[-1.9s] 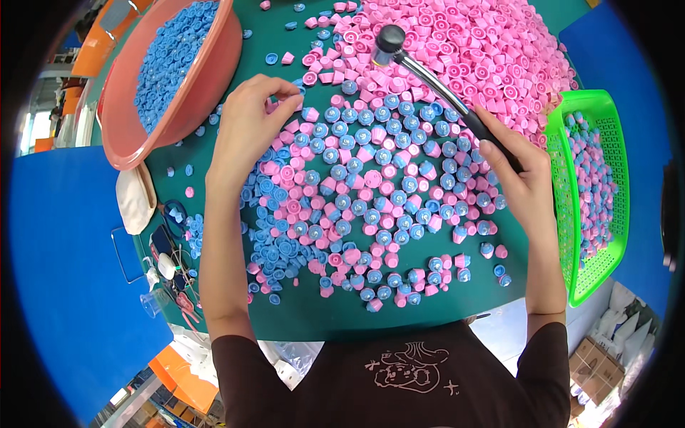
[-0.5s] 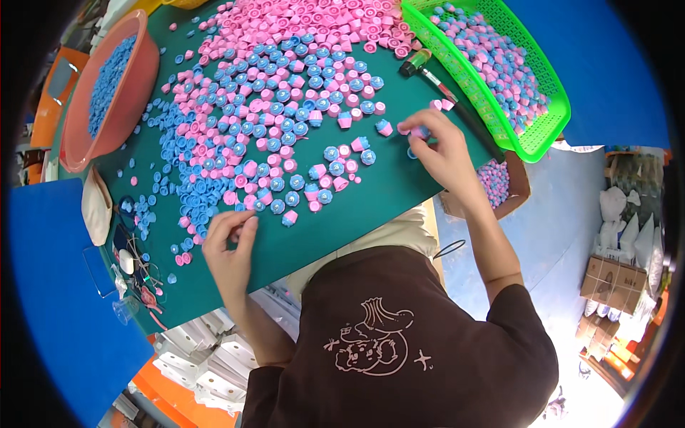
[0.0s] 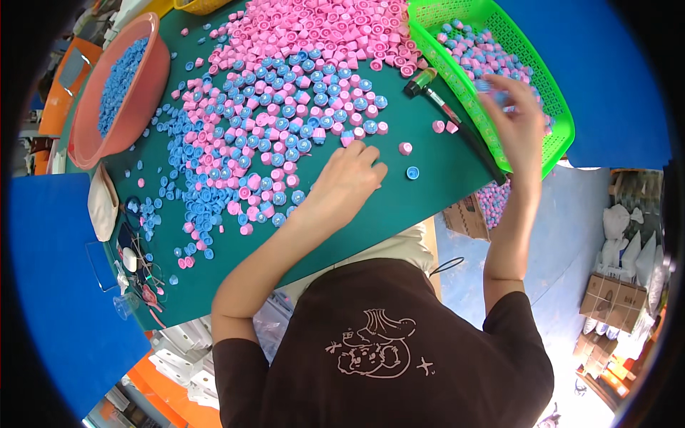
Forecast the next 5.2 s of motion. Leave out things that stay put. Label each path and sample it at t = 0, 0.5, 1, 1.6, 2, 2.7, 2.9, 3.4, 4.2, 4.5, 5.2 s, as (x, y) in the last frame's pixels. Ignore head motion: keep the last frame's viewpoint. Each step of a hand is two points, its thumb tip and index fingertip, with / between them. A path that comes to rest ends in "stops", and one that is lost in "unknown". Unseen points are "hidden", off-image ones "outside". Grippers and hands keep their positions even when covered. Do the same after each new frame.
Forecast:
handful of pink and blue toy cupcakes: hidden (338, 145) (328, 78) (309, 85) (306, 85) (525, 57) hidden hidden hidden hidden hidden
handful of pink and blue toy cupcakes: hidden hidden hidden hidden hidden hidden hidden (265, 80) (263, 69) (310, 37) hidden
left hand: (372, 190)/(376, 173) (350, 152)/(348, 135) (319, 89)/(313, 70) (303, 103)/(295, 81) (297, 99)/(292, 75) (510, 64)/(501, 45) (455, 51)/(447, 30) (255, 101)/(243, 82) (255, 65)/(263, 67) (287, 23)/(307, 26) (388, 18)/(387, 16)
right hand: (474, 100)/(477, 82) (378, 105)/(377, 90) (345, 84)/(336, 67) (325, 93)/(309, 75) (314, 94)/(303, 77) (521, 67)/(522, 51) (522, 75)/(526, 60) (305, 82)/(286, 60) (261, 84)/(253, 53) (310, 49)/(299, 6) (480, 62)/(483, 47)

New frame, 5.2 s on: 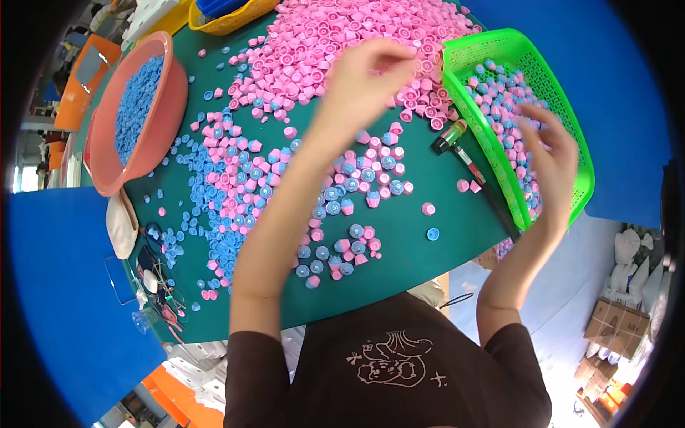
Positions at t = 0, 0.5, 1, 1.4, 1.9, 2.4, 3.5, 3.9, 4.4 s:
handful of pink and blue toy cupcakes: hidden hidden (361, 158) (354, 166) (350, 166) (348, 155) hidden hidden hidden
few pink and blue toy cupcakes: hidden hidden hidden hidden hidden hidden (418, 167) (412, 134) (403, 161)
left hand: (423, 72)/(421, 65) (337, 100)/(332, 88) (330, 155)/(336, 141) (344, 177)/(347, 157) (341, 176)/(341, 158) (346, 165)/(343, 145) (362, 165)/(364, 153) (342, 155)/(345, 151) (376, 221)/(373, 202)
right hand: (514, 124)/(518, 105) (391, 135)/(387, 118) (395, 143)/(392, 127) (363, 173)/(361, 153) (363, 185)/(360, 159) (365, 163)/(369, 150) (400, 179)/(404, 164) (402, 145)/(407, 133) (385, 173)/(384, 167)

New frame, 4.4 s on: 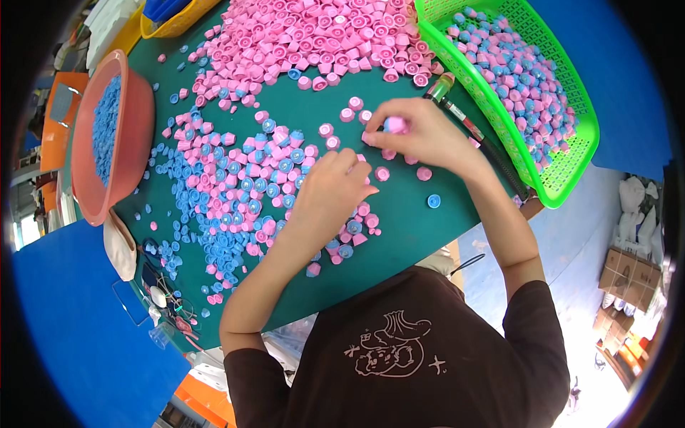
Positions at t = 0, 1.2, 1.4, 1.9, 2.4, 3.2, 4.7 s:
few pink and blue toy cupcakes: hidden (350, 190) (368, 165) (351, 121) (306, 130) hidden hidden
handful of pink and blue toy cupcakes: hidden (311, 191) (320, 185) (310, 170) (246, 177) hidden hidden
left hand: (374, 194)/(368, 174) (322, 197)/(305, 176) (335, 208)/(320, 177) (325, 203)/(319, 182) (230, 174)/(243, 155) (468, 34)/(463, 18) (214, 120)/(206, 112)
right hand: (376, 141)/(373, 135) (361, 195)/(350, 186) (360, 183)/(355, 169) (335, 138)/(332, 130) (307, 153)/(299, 126) (287, 131)/(298, 118) (236, 94)/(239, 82)

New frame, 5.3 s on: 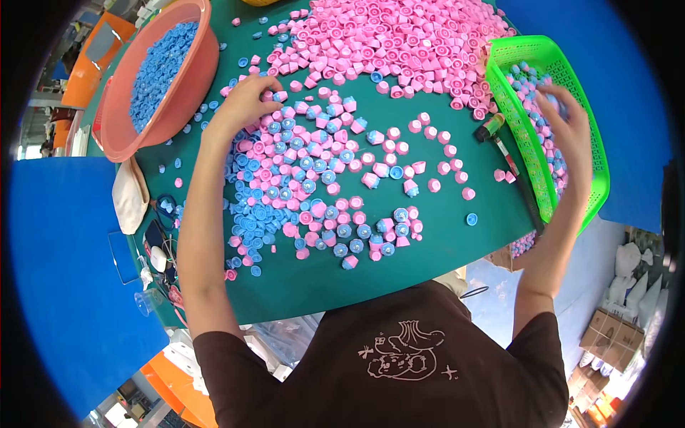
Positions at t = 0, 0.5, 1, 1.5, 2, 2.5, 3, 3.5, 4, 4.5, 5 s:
handful of pink and blue toy cupcakes: hidden (314, 114) (318, 109) (292, 98) (310, 96) (325, 99) (572, 124) hidden hidden hidden hidden
few pink and blue toy cupcakes: hidden hidden hidden hidden hidden hidden hidden hidden (303, 91) (273, 96) (265, 89)
few pink and blue toy cupcakes: hidden hidden hidden hidden hidden hidden hidden hidden (262, 91) (283, 141) (274, 142)
left hand: (276, 108)/(275, 95) (288, 118)/(291, 95) (313, 133)/(311, 96) (277, 76)/(303, 79) (278, 81)/(301, 62) (313, 80)/(332, 66) (558, 81)/(561, 88) (278, 113)/(280, 102) (275, 91)/(265, 87) (305, 144)/(288, 135) (278, 147)/(269, 136)
right hand: (533, 97)/(531, 86) (387, 114)/(382, 97) (336, 122)/(331, 97) (298, 90)/(290, 78) (347, 39)/(330, 37) (404, 56)/(383, 50) (606, 135)/(602, 124) (393, 131)/(384, 119) (316, 100)/(306, 88) (290, 108)/(276, 96) (271, 105)/(263, 93)

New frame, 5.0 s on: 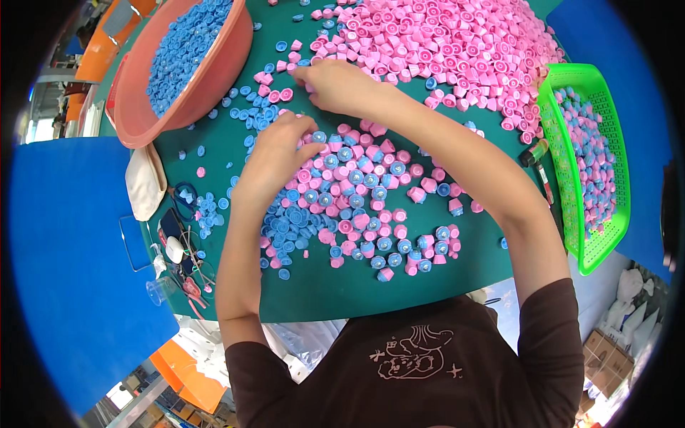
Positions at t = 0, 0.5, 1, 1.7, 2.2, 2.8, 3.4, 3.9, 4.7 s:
few pink and blue toy cupcakes: (305, 79) (401, 110) (385, 105) (593, 153) hidden hidden hidden hidden hidden
few pink and blue toy cupcakes: (314, 139) (338, 139) (340, 139) (332, 133) (439, 34) hidden hidden hidden hidden
few pink and blue toy cupcakes: hidden hidden hidden hidden (458, 125) (411, 131) (455, 111) hidden hidden
left hand: (318, 146)/(308, 132) (355, 157)/(342, 133) (353, 151)/(348, 126) (335, 146)/(343, 123) (454, 30)/(455, 30) (334, 161)/(335, 141) (352, 144)/(346, 127) (374, 98)/(364, 80) (544, 141)/(540, 110)
right hand: (310, 97)/(302, 83) (397, 121)/(386, 107) (383, 121)/(371, 107) (584, 154)/(585, 139) (455, 128)/(458, 114) (414, 141)/(402, 126) (445, 129)/(451, 112) (517, 202)/(520, 188) (425, 214)/(424, 199)

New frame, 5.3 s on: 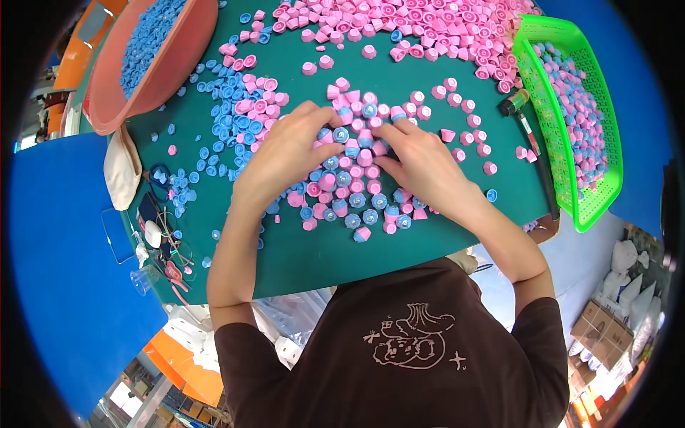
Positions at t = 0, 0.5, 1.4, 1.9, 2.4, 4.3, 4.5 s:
handful of pink and blue toy cupcakes: (351, 139) (352, 121) hidden hidden hidden hidden hidden
left hand: (338, 150)/(333, 126) (348, 136)/(348, 110) (642, 152)/(610, 97) (368, 46)/(365, 33) (337, 65)/(342, 64) (331, 181)/(322, 160) (344, 183)/(337, 161)
right hand: (383, 165)/(380, 138) (365, 138)/(351, 112) (632, 167)/(625, 142) (428, 90)/(427, 68) (412, 128)/(409, 96) (576, 124)/(581, 96) (528, 109)/(524, 89)

